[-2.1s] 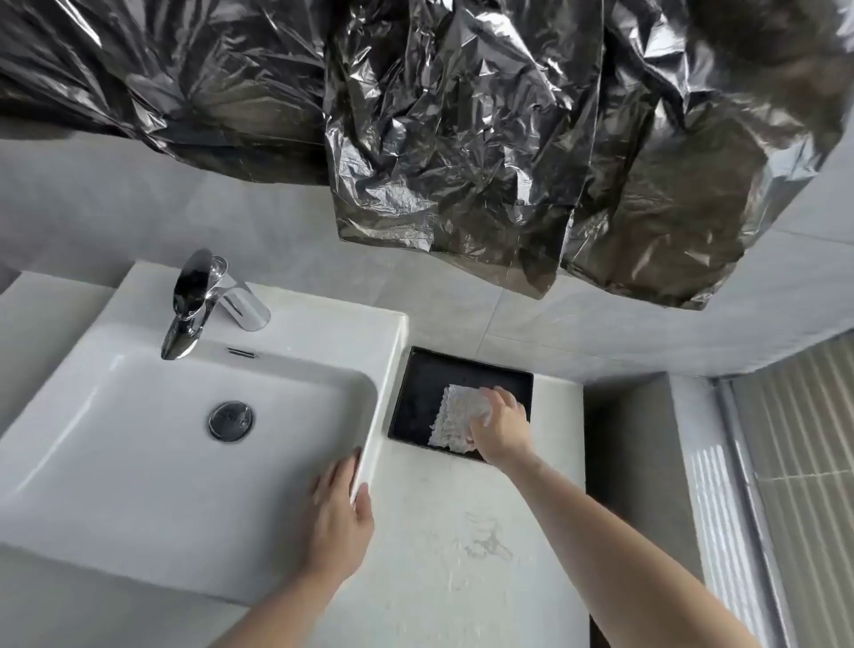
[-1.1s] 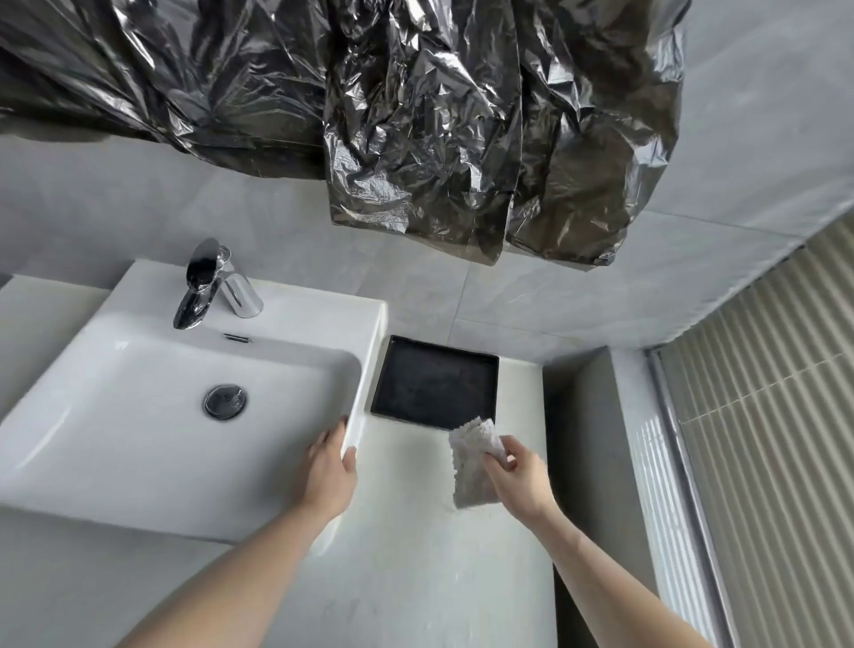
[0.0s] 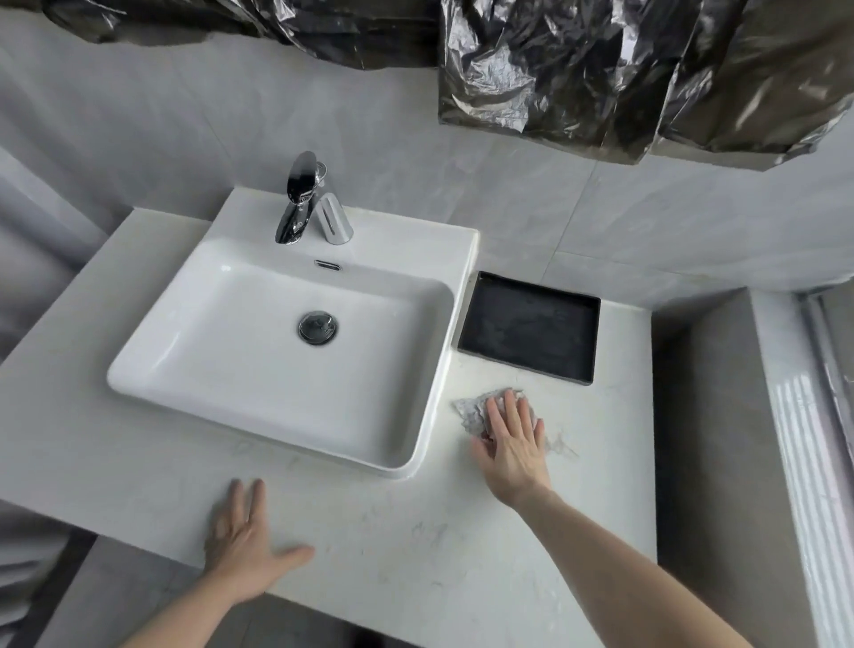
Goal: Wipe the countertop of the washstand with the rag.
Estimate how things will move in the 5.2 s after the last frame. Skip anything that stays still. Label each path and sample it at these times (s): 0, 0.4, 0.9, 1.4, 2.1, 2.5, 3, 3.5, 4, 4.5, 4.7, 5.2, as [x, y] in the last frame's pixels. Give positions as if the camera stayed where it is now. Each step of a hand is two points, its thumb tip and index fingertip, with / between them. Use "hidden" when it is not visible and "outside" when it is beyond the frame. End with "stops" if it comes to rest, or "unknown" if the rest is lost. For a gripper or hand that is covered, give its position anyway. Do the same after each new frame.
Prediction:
small gray-white rag: [486, 413] [467, 412] [575, 412] [474, 390] [465, 393] [578, 431] [455, 418] [600, 468] [446, 452] [615, 500] [544, 475] [525, 499]
left hand: [317, 543]/[252, 478] [337, 549]/[249, 480] [334, 553]/[250, 485] [337, 557]/[254, 484] stops
right hand: [477, 435]/[495, 397] [460, 431]/[464, 399] [579, 431]/[588, 413] [473, 403]/[481, 375] [464, 404]/[465, 382] [579, 448]/[595, 423] [457, 432]/[458, 406] [605, 488]/[612, 463] [426, 477]/[441, 443] [630, 526]/[636, 497] [549, 497]/[547, 465] [526, 528]/[536, 489]

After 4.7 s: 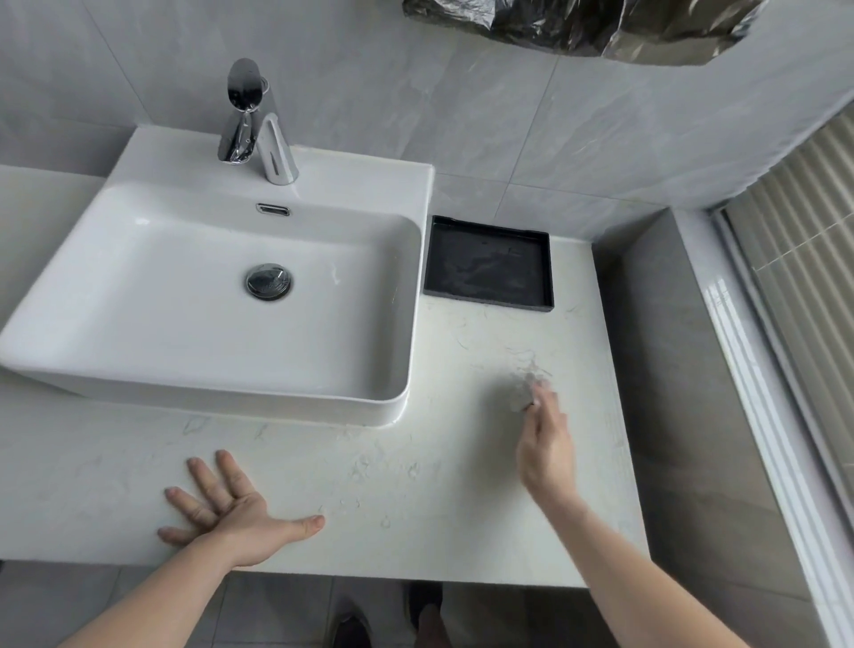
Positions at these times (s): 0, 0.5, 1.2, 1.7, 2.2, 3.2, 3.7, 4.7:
small gray-white rag: [528, 391] [513, 419] [451, 433] [560, 440] [464, 467] [484, 479] [543, 480] [461, 501]
right hand: [537, 410]/[529, 383] [519, 444]/[521, 408] [427, 457]/[435, 418] [551, 463]/[572, 421] [469, 495]/[472, 450] [493, 510]/[503, 465] [550, 506]/[545, 466] [471, 536]/[463, 489]

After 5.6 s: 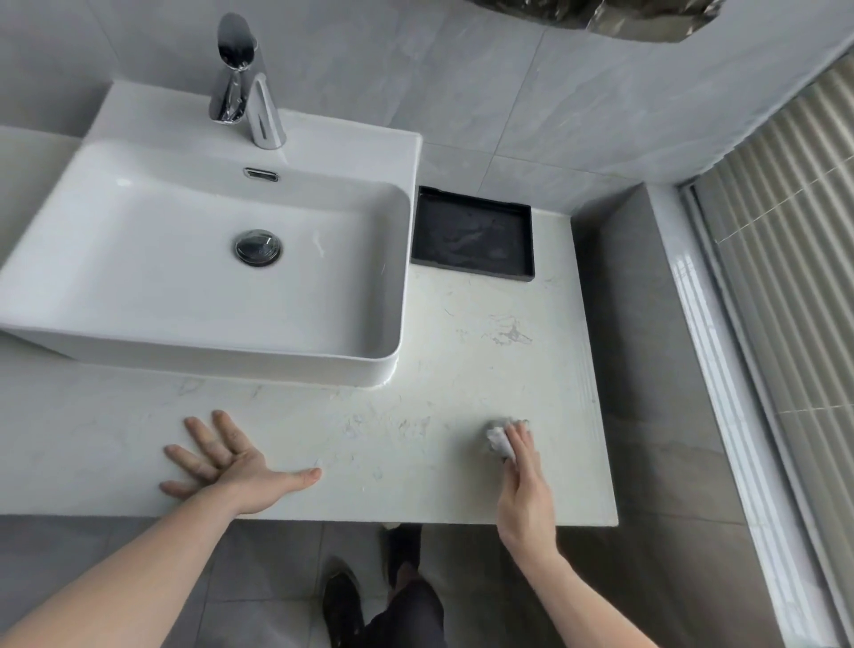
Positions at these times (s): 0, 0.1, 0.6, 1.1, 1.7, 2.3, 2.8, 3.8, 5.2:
small gray-white rag: [502, 440] [430, 435] [493, 407] [517, 383] [276, 422] [416, 415] [195, 417] [217, 455] [372, 415]
left hand: [332, 464]/[220, 421] [333, 462]/[220, 422] [337, 454]/[219, 417] [337, 452]/[216, 416] [186, 527]/[201, 426] [103, 465]/[55, 370] [102, 474]/[58, 377] stops
right hand: [511, 463]/[508, 428] [441, 466]/[432, 424] [495, 429]/[502, 391] [502, 398]/[525, 376] [267, 473]/[253, 425] [397, 439]/[417, 407] [225, 453]/[207, 400] [246, 504]/[224, 444] [360, 449]/[371, 413]

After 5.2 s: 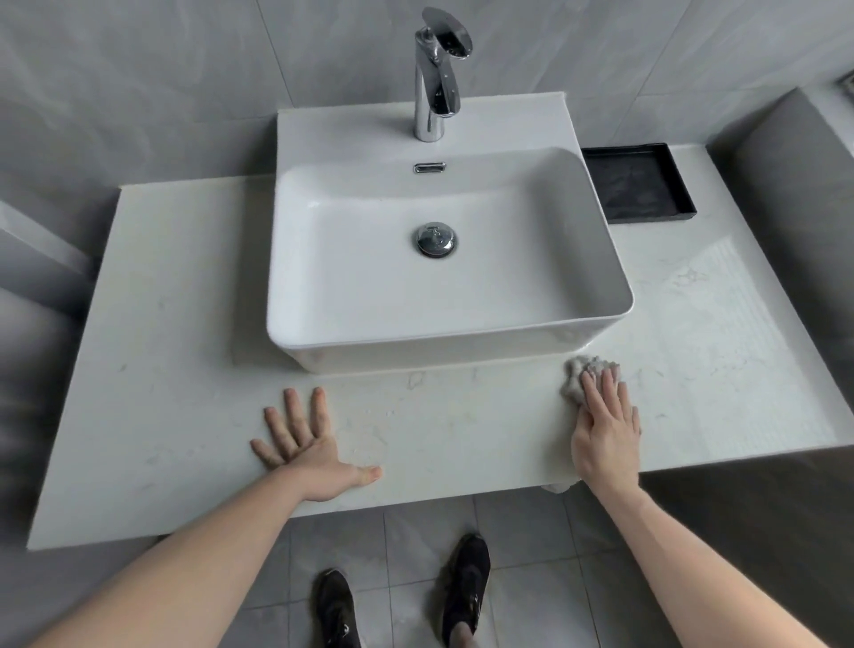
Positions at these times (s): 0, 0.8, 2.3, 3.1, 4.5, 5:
small gray-white rag: [590, 377] [443, 433] [514, 380] [371, 418] [528, 397] [230, 487]
left hand: [389, 471]/[314, 390] [109, 462]/[88, 439] [69, 463]/[72, 487] [57, 463]/[64, 487] stops
right hand: [589, 410]/[586, 375] [468, 462]/[456, 429] [512, 402]/[532, 373] [401, 434]/[371, 406] [531, 428]/[538, 395] [263, 526]/[234, 476]

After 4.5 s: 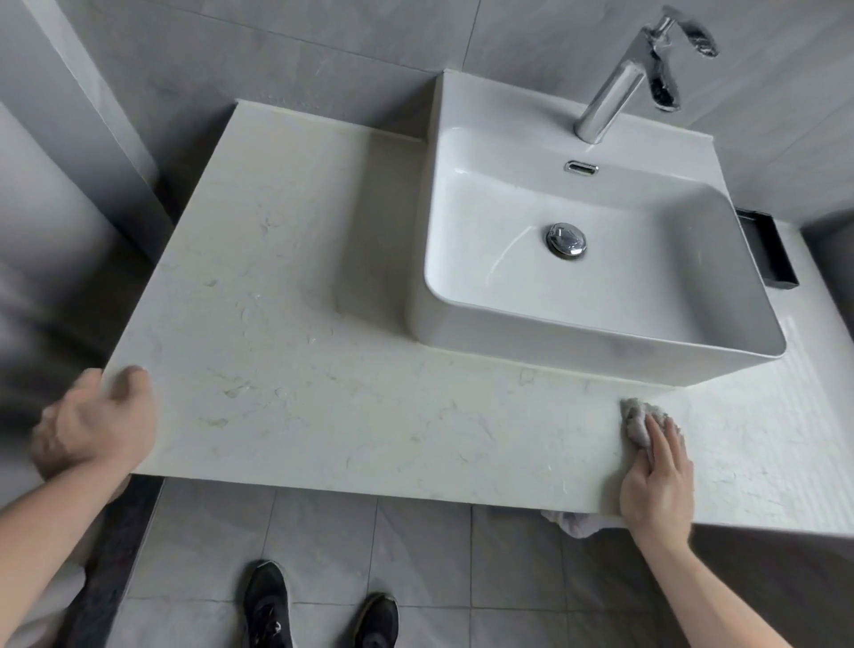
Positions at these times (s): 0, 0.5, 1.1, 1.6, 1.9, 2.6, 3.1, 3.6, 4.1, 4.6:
small gray-white rag: [640, 422] [320, 443] [596, 392] [327, 371] [451, 379] [214, 401] [484, 387] [231, 389] [368, 373] [162, 361]
left hand: [121, 371]/[108, 402] [124, 370]/[112, 398] [121, 370]/[112, 396] [126, 370]/[113, 394] [122, 369]/[112, 393] [121, 371]/[114, 393] [125, 371]/[112, 395] [113, 372]/[116, 384] [106, 355]/[129, 377] [95, 352]/[128, 377]
right hand: [645, 455]/[649, 422] [348, 498]/[328, 431] [590, 413]/[606, 389] [341, 420]/[340, 357] [468, 412]/[462, 368] [240, 459]/[231, 384] [486, 421]/[493, 385] [241, 444]/[244, 377] [383, 412]/[382, 368] [170, 408]/[172, 346]

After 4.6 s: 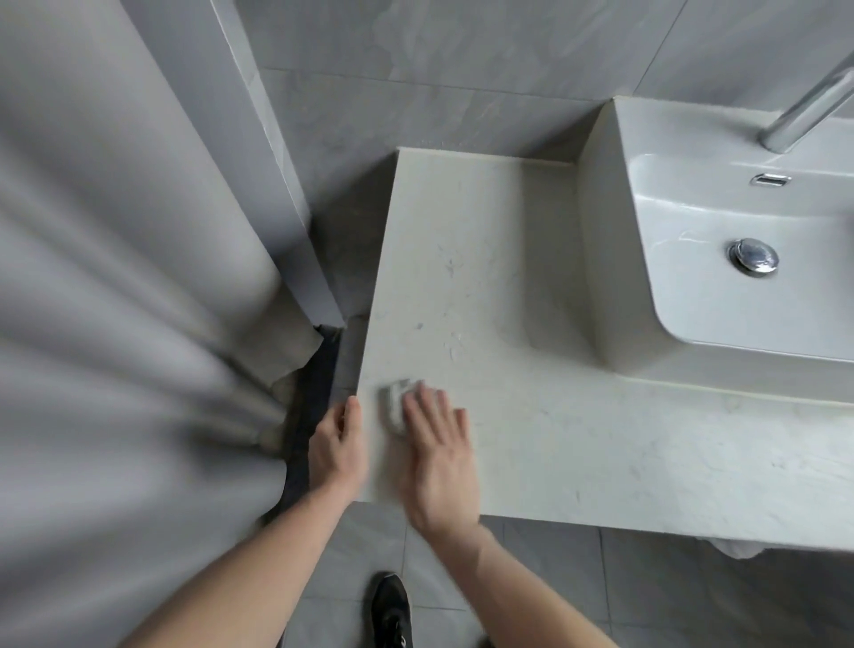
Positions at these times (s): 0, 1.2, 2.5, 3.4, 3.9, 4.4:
small gray-white rag: [403, 404] [373, 415] [571, 336] [545, 302] [381, 318] [548, 312]
right hand: [415, 446]/[410, 391] [386, 453]/[374, 405] [584, 357]/[580, 327] [558, 318]/[552, 295] [392, 355]/[386, 309] [562, 328]/[556, 307]

